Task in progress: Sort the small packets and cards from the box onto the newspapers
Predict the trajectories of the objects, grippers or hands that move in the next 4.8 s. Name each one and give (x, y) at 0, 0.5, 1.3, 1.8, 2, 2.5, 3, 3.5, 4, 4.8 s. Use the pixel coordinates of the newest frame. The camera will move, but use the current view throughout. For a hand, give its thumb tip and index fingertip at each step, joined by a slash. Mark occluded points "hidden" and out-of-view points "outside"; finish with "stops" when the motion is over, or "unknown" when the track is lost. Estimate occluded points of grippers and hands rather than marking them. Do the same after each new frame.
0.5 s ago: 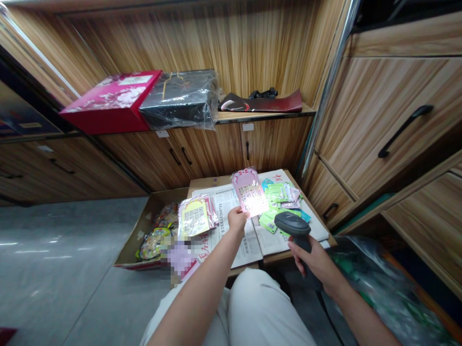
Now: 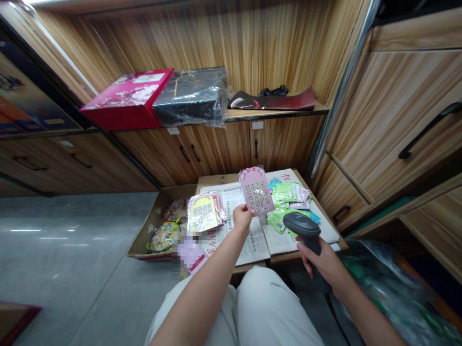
pink sticker card: (256, 190) (205, 203) (201, 211) (200, 213) (200, 213) (200, 213) (200, 213) (200, 213) (200, 213) hidden
blue sticker card: hidden (255, 196) (255, 196) (255, 196) (257, 195) (254, 193) (254, 188) (256, 189) (238, 192) (197, 211)
left hand: (255, 212)/(254, 207) (205, 217)/(198, 212) (213, 231)/(218, 216) (246, 214)/(246, 210) (253, 209)/(247, 206) (256, 205)/(251, 202) (254, 208)/(252, 206) (256, 209)/(254, 207) (234, 209)/(229, 202) (211, 226)/(207, 214)

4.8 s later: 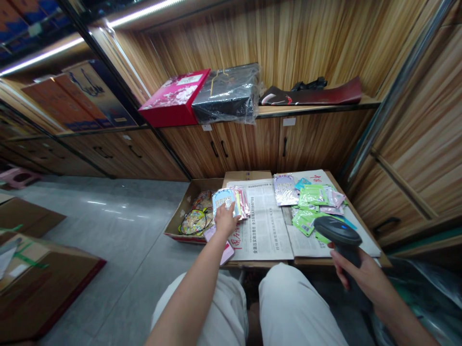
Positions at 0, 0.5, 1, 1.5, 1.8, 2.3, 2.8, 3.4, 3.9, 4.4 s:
black barcode scanner: (343, 239) (342, 239) (353, 236) (350, 237) (349, 236) (344, 237) (341, 236) (343, 240) stops
purple sticker card: (285, 190) (285, 190) (288, 185) (287, 186) (287, 183) (290, 186) (290, 186) (248, 185) (226, 204) (225, 201)
left hand: (236, 216)/(233, 204) (246, 216)/(248, 207) (281, 200)/(275, 196) (282, 199)/(275, 196) (279, 203)/(273, 201) (280, 206)/(278, 204) (281, 208)/(279, 205) (246, 203)/(244, 199) (220, 215)/(216, 213) (240, 219)/(231, 206)
right hand: (329, 248)/(329, 247) (329, 247)/(329, 246) (340, 243)/(339, 245) (339, 244)/(337, 244) (336, 246)/(339, 247) (331, 245)/(333, 248) (327, 243)/(330, 248) (329, 248)/(333, 251) (327, 250)/(334, 256) (326, 251)/(331, 254)

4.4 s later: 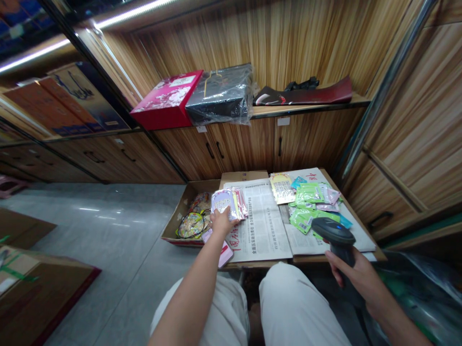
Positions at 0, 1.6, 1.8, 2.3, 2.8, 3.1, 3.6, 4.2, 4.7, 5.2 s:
black barcode scanner: (338, 238) (346, 234) (337, 232) (335, 235) (333, 236) (332, 235) (334, 234) (342, 239) (340, 238) (338, 238)
purple sticker card: (222, 203) (235, 203) (235, 203) (235, 203) (235, 203) (235, 203) (235, 203) (235, 203) hidden hidden
yellow sticker card: (282, 188) (273, 184) (273, 186) (279, 188) (279, 187) (281, 187) (284, 187) (232, 191) (224, 207) (225, 205)
left hand: (238, 220)/(229, 208) (275, 201)/(268, 197) (275, 207)/(269, 202) (277, 210)/(274, 206) (280, 209)/(275, 205) (280, 211)/(277, 206) (284, 211)/(283, 206) (229, 205)/(224, 202) (218, 224)/(212, 220) unknown
right hand: (324, 248)/(329, 251) (334, 242)/(341, 249) (326, 243)/(332, 246) (322, 245)/(324, 246) (321, 243)/(323, 247) (320, 242)/(323, 247) (322, 241)/(324, 244) (327, 246)/(329, 249) (325, 246)/(327, 250) (323, 245)/(325, 246)

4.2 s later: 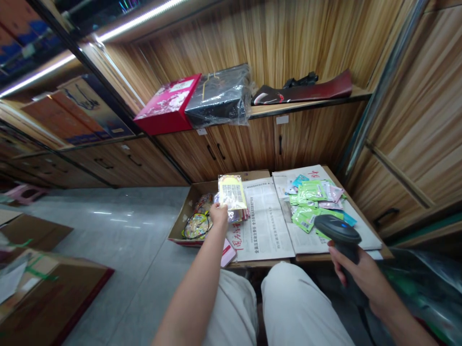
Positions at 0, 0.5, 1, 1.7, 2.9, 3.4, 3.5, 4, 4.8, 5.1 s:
black barcode scanner: (342, 237) (340, 237) (338, 236) (368, 236) (351, 236) (348, 235) (349, 235) (350, 236) (357, 237) (369, 236)
yellow sticker card: (232, 192) (226, 208) (227, 206) stops
green sachet: (304, 218) (304, 218) (304, 218) (304, 218) (293, 200) (290, 199) (286, 199) (256, 198) stops
left hand: (230, 205)/(226, 202) (221, 224)/(214, 220) unknown
right hand: (326, 245)/(330, 248) (325, 245)/(328, 248) (323, 244)/(326, 245) (352, 241)/(351, 242) (337, 244)/(339, 246) (335, 244)/(338, 247) (335, 243)/(337, 246) (337, 243)/(340, 246) (342, 244)/(344, 247) (355, 243)/(353, 245)

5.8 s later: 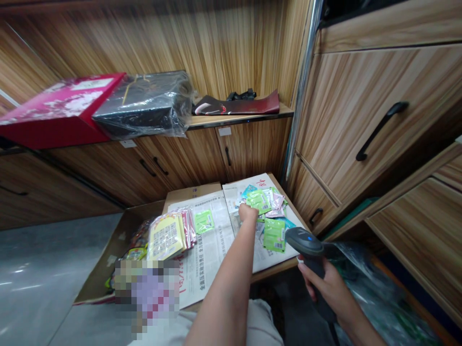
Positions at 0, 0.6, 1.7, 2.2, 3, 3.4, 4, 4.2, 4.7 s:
black barcode scanner: (309, 249) (289, 258) (291, 259) (289, 261) (299, 254) (305, 252) (293, 262) stops
green sachet: (260, 201) (236, 217) (204, 230) (199, 237) (198, 248) stops
green sachet: hidden (253, 212) (253, 212) (253, 212) (253, 212) (253, 208) (236, 219) stops
left hand: (257, 212)/(250, 207) (235, 225)/(231, 225) (212, 232)/(211, 229) (219, 247)/(218, 236) (247, 225)/(244, 221) (256, 218)/(246, 210) (238, 230)/(235, 225) (241, 227)/(238, 223) (240, 227)/(239, 224)
right hand: (298, 261)/(299, 260) (279, 272)/(283, 269) (278, 272)/(283, 270) (275, 275)/(281, 271) (286, 266)/(291, 266) (293, 264)/(297, 263) (281, 282)/(286, 278) (280, 279)/(285, 279) (280, 276)/(285, 276)

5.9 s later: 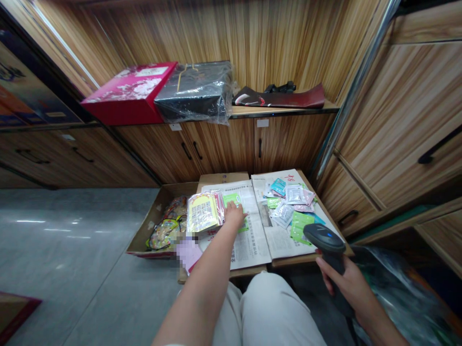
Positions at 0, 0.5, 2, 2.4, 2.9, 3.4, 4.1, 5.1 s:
black barcode scanner: (329, 246) (336, 246) (329, 244) (330, 244) (328, 246) (333, 247) (357, 247) (329, 248)
silver sachet: (282, 214) (286, 210) (281, 216) (254, 209) (243, 219) (241, 219) (237, 219) (237, 219)
green sachet: (300, 227) (300, 227) (300, 227) (300, 227) (300, 227) (300, 227) (304, 224) (272, 205)
left hand: (246, 214)/(241, 206) (284, 219)/(278, 209) (275, 215)/(273, 213) (248, 213)/(246, 206) (235, 223)/(235, 216) (245, 227)/(249, 224) (305, 233)/(292, 214) (271, 209)/(268, 207)
right hand: (315, 256)/(318, 256) (323, 255)/(323, 255) (315, 254)/(318, 256) (316, 254)/(317, 253) (314, 257)/(315, 255) (318, 256)/(321, 256) (342, 254)/(343, 254) (317, 259)/(319, 261)

